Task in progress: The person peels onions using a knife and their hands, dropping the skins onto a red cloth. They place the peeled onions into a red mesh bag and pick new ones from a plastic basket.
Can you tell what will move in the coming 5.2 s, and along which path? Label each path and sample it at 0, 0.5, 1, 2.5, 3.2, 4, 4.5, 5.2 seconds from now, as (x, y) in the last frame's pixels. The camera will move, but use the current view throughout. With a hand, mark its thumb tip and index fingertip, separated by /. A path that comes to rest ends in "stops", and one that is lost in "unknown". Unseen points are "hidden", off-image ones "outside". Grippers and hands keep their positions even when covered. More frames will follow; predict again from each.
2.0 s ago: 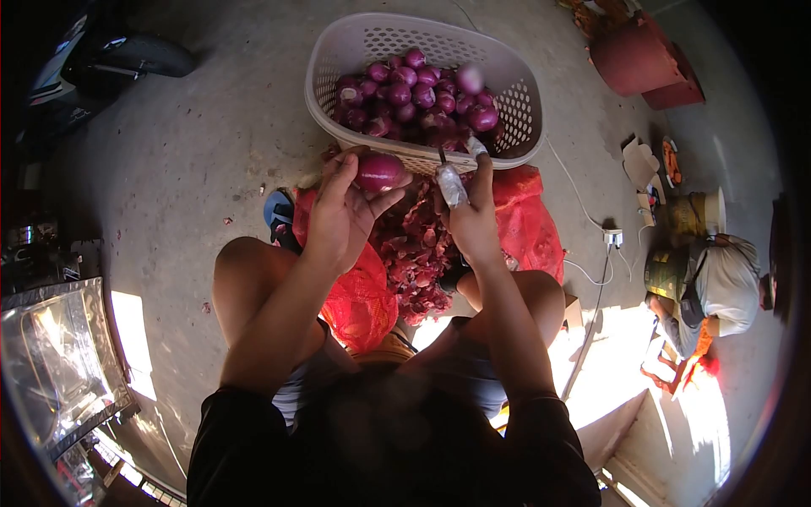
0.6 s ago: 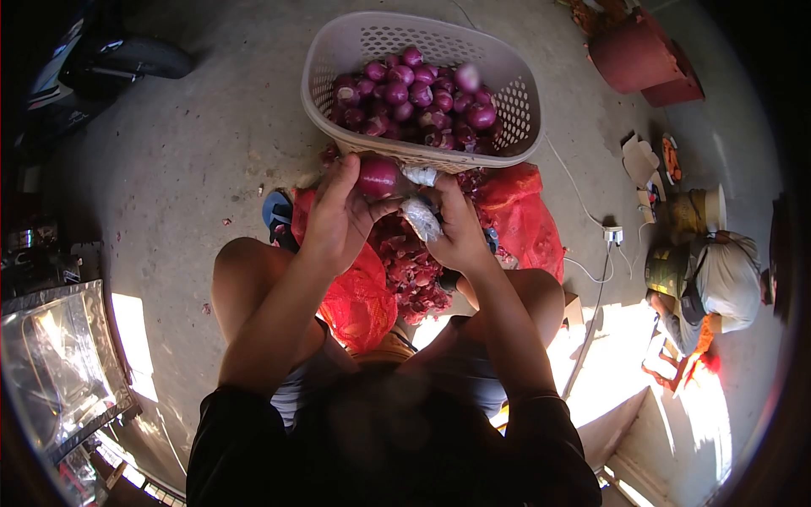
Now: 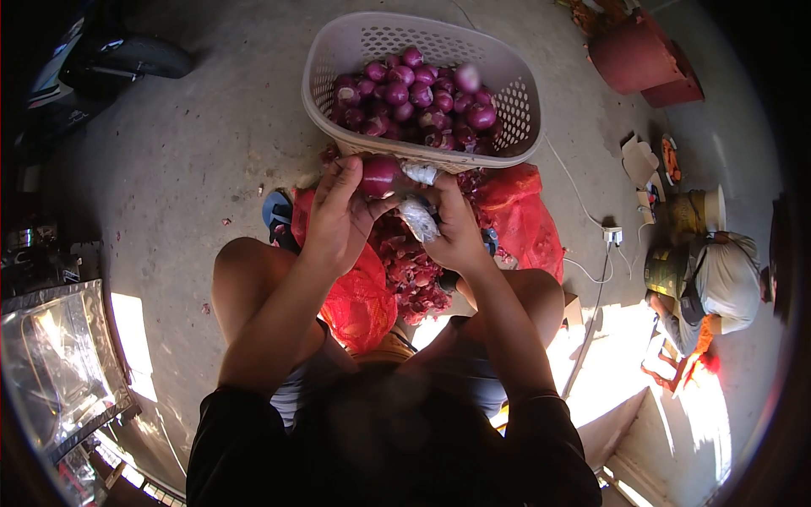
small peeled purple onion: (379, 176) (385, 177) (350, 171) hidden hidden hidden hidden hidden
small dark-handled knife: (422, 198) (428, 179) (436, 228) (535, 131) (419, 228) (368, 231) (330, 280) (329, 278)
red mesh bag: (355, 294) (355, 294) (355, 294) (328, 262) (335, 251) (309, 232) (307, 229) (319, 228)
left hand: (345, 155)/(376, 146) (341, 158)/(383, 155) (326, 153)/(356, 143) (377, 317)/(359, 309) (351, 270)/(355, 233) (363, 225)/(360, 225) (356, 243)/(349, 241) (353, 249)/(345, 246)
right hand: (401, 216)/(413, 174) (422, 197)/(430, 161) (420, 253)/(409, 214) (529, 150)/(520, 147) (403, 245)/(424, 216) (349, 241)/(344, 215) (320, 295)/(310, 265) (322, 299)/(317, 262)

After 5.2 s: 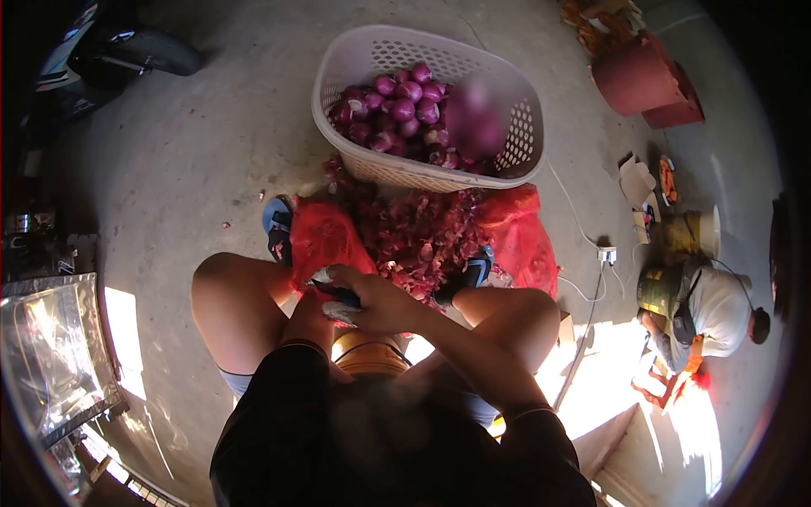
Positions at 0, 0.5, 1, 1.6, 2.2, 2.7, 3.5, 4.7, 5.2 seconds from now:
large red onion: hidden hidden (376, 241) (406, 198) (402, 196) (407, 201) (414, 198) (392, 214) (384, 212)
small dark-handled knife: (335, 293) (375, 243) (416, 251) (432, 197) (430, 195) (436, 197) (456, 200) (428, 214) (413, 219)
red mesh bag: (327, 243) (332, 253) (376, 279) stops
left hand: (353, 262)/(345, 258) (352, 271)/(345, 267) (374, 249)/(397, 233) (403, 177)/(421, 178) (396, 174)/(414, 176) (396, 174)/(420, 180) (416, 207)/(425, 174) (385, 175)/(409, 173) (379, 177)/(399, 190)
right hand: (327, 313)/(323, 276) (359, 256)/(364, 231) (410, 268)/(407, 235) (430, 217)/(436, 185) (422, 216)/(431, 184) (430, 217)/(435, 189) (458, 214)/(452, 192) (420, 242)/(431, 189) (410, 244)/(419, 193)

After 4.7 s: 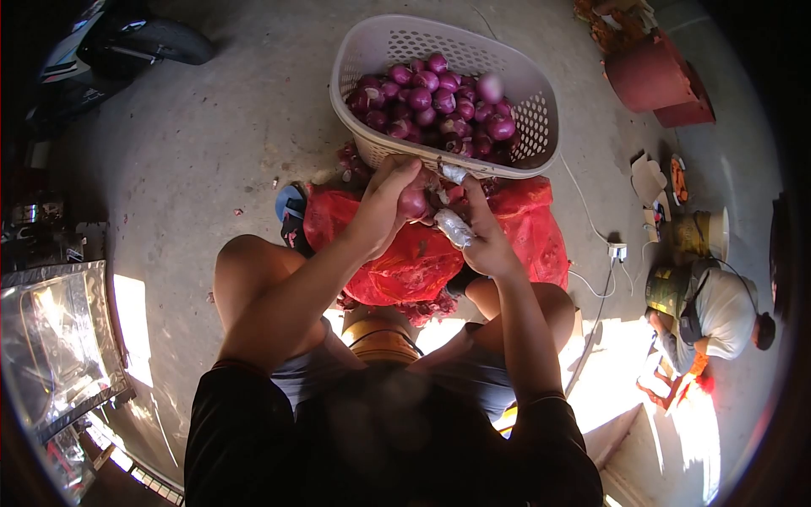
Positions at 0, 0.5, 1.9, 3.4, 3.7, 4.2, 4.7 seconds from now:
large red onion: (414, 195) (405, 195) (411, 179) (407, 189) (405, 179) (408, 186) (409, 180)
left hand: (408, 157)/(431, 156) (401, 160)/(420, 173) (401, 155)/(417, 146) (403, 154)/(421, 166) (393, 142)/(418, 160) (399, 147)/(430, 173) (398, 140)/(434, 163)

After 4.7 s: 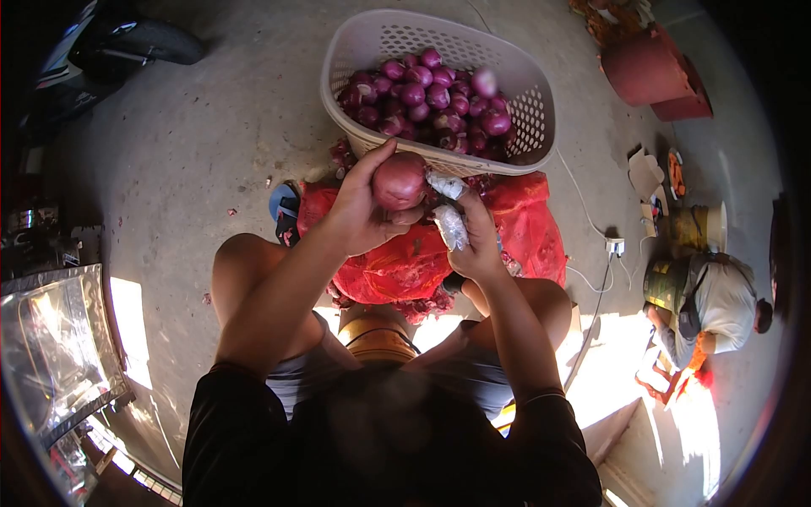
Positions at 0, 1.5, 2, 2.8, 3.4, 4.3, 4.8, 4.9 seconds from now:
large red onion: (399, 181) (419, 157) (419, 171) (404, 147) (417, 151) stops
small dark-handled knife: (440, 199) (448, 189) (453, 196) (466, 186) (451, 188) (456, 182) (452, 188) (451, 188)
left hand: (386, 140)/(425, 163) (416, 164)/(412, 128) (387, 144)/(424, 149) (389, 140)/(389, 124) (422, 170)/(398, 129) (424, 174)/(393, 129) stops
right hand: (433, 215)/(437, 183) (441, 213)/(466, 158) (445, 225)/(472, 157) (456, 215)/(471, 161) (438, 210)/(453, 165) (446, 206)/(467, 155) (442, 213)/(453, 168) (445, 212)/(455, 165)

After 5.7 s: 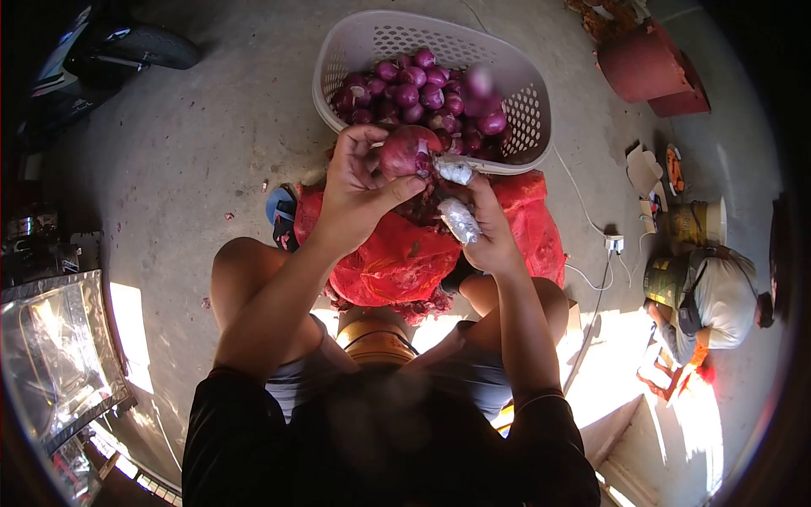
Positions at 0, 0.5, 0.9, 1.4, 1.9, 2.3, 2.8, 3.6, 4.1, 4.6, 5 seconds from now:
large red onion: (411, 153) (409, 154) (411, 153) (411, 154) (420, 158) (418, 160) (416, 165) (414, 163) (406, 157) (409, 165) (413, 171)
small dark-handled knife: (450, 191) (444, 190) (450, 184) (447, 188) (462, 175) (455, 188) (462, 172) (458, 184) (459, 187) (452, 191) (458, 173)
left hand: (416, 182)/(387, 134) (417, 181)/(385, 135) (413, 179)/(388, 134) (420, 182)/(387, 135) (418, 183)/(394, 136) (423, 187)/(400, 131) (423, 192)/(404, 135) (422, 188)/(404, 132) (401, 166)/(397, 121) (412, 171)/(413, 128) (409, 174)/(415, 130)
right hand: (441, 216)/(446, 165) (433, 213)/(441, 169) (440, 202)/(446, 167) (432, 207)/(447, 164) (455, 192)/(467, 156) (436, 205)/(457, 154) (458, 186)/(468, 153) (444, 199)/(455, 159) (443, 205)/(463, 160) (440, 211)/(453, 170) (451, 191)/(461, 155)

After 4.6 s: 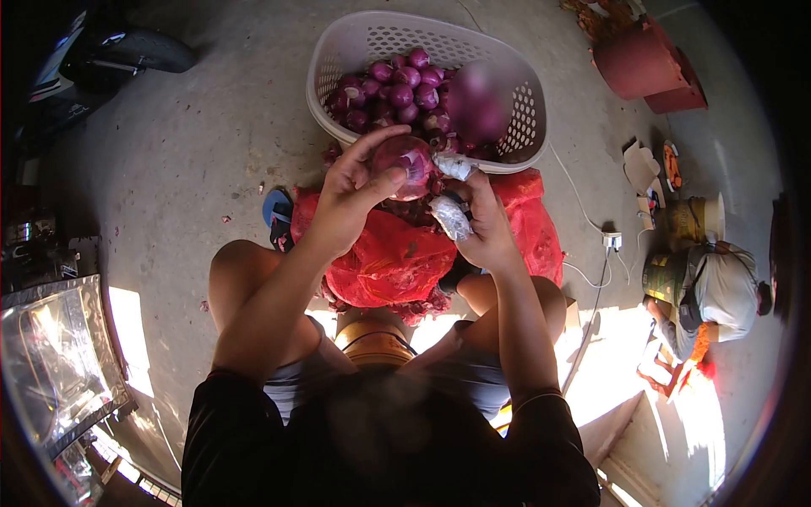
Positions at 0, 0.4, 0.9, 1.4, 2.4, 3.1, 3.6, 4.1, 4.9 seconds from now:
small dark-handled knife: (446, 191) (452, 173) (446, 192) (452, 189) (457, 168) (441, 192) (441, 187) (452, 183) (453, 172)
left hand: (404, 172)/(406, 129) (401, 175)/(408, 130) (406, 179)/(403, 127) (388, 169)/(399, 125) (394, 193)/(400, 135) (383, 177)/(393, 129) (382, 182)/(395, 133) (387, 182)/(396, 137) (397, 200)/(395, 143)
right hand: (434, 212)/(446, 170) (445, 192)/(454, 155) (431, 212)/(448, 158) (435, 206)/(456, 155) (451, 185)/(455, 155) (423, 216)/(446, 165) (428, 206)/(439, 167) (440, 203)/(448, 158) (444, 189)/(452, 153)

